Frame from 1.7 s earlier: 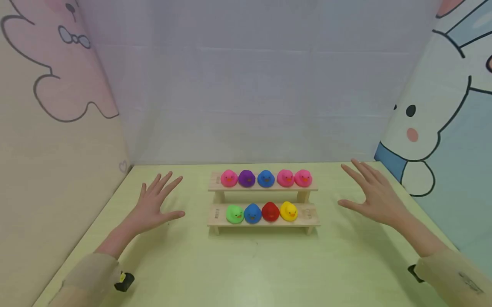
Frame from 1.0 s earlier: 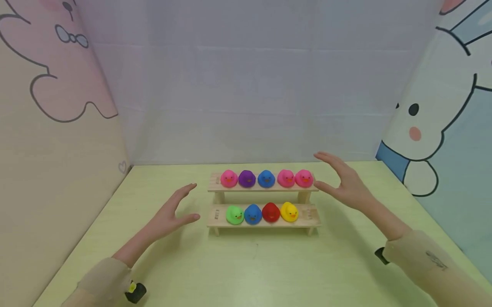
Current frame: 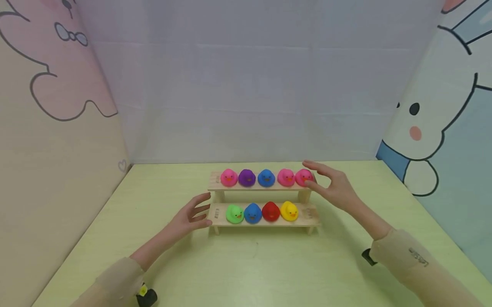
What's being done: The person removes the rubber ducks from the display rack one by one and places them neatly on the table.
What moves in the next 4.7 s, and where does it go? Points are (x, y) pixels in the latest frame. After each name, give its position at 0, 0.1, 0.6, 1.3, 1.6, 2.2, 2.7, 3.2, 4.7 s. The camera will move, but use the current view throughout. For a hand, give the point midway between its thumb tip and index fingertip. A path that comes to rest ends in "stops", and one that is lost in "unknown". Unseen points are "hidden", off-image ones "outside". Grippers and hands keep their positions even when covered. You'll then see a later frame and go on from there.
pink rubber duck: (304, 177) (304, 177) (304, 177) (304, 177) (308, 172) (320, 160) (319, 173) (320, 180) (321, 181)
right hand: (303, 174) (303, 174) (302, 175) (302, 176) (307, 170) (319, 161) (317, 173) (318, 180) (319, 178)

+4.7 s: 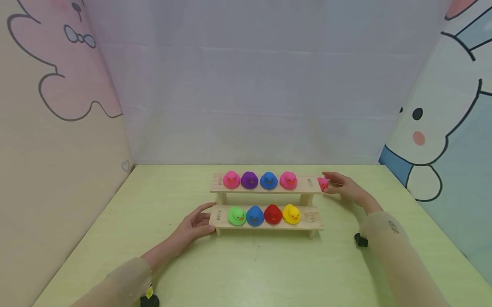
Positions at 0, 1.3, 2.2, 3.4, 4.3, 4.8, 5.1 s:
pink rubber duck: (288, 181) (288, 181) (288, 181) (288, 180) (304, 161) (321, 154) (328, 155)
right hand: (322, 181) (308, 151) (290, 173) (288, 180) (305, 161) (322, 154) (330, 155)

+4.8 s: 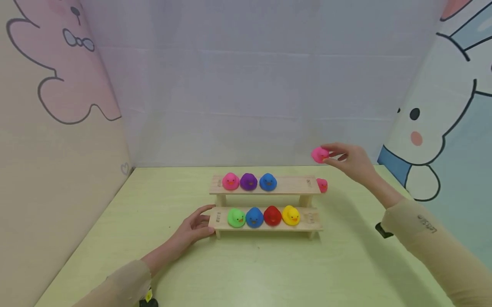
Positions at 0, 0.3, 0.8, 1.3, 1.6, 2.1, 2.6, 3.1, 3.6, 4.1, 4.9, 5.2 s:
pink rubber duck: (320, 154) (327, 156) (334, 161) (338, 171) (338, 175) (337, 183) stops
right hand: (321, 155) (328, 155) (335, 161) (338, 170) (338, 175) (337, 181) (337, 184) (337, 184) (336, 184) (336, 184) (323, 158) (307, 155)

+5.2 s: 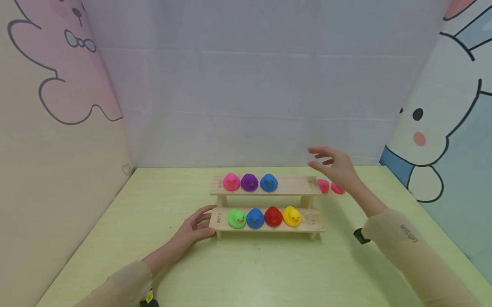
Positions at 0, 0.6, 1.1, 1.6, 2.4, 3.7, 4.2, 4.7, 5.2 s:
blue rubber duck: (269, 182) (269, 182) (269, 182) (269, 183) (269, 182) (280, 177) (295, 171) (316, 161) (336, 159)
right hand: (308, 156) (280, 165) (269, 176) (266, 181) (266, 182) (278, 177) (293, 169) (315, 160) (334, 158)

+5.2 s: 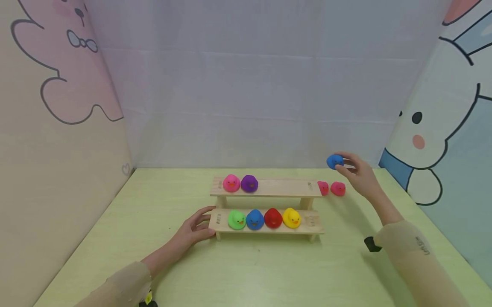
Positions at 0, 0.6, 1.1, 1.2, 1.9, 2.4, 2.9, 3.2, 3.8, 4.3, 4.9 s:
blue rubber duck: (335, 161) (350, 166) (356, 172) (356, 174) (355, 183) (354, 189) stops
right hand: (334, 160) (350, 164) (356, 171) (357, 172) (357, 180) (355, 186) stops

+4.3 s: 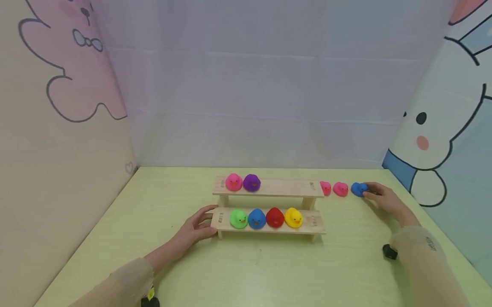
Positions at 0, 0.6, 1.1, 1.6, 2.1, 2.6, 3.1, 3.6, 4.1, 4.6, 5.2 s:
right hand: (361, 187) (361, 187) (360, 185) (355, 168) (333, 152) (299, 156) (276, 163) (257, 171) (249, 180) (250, 182) (252, 186)

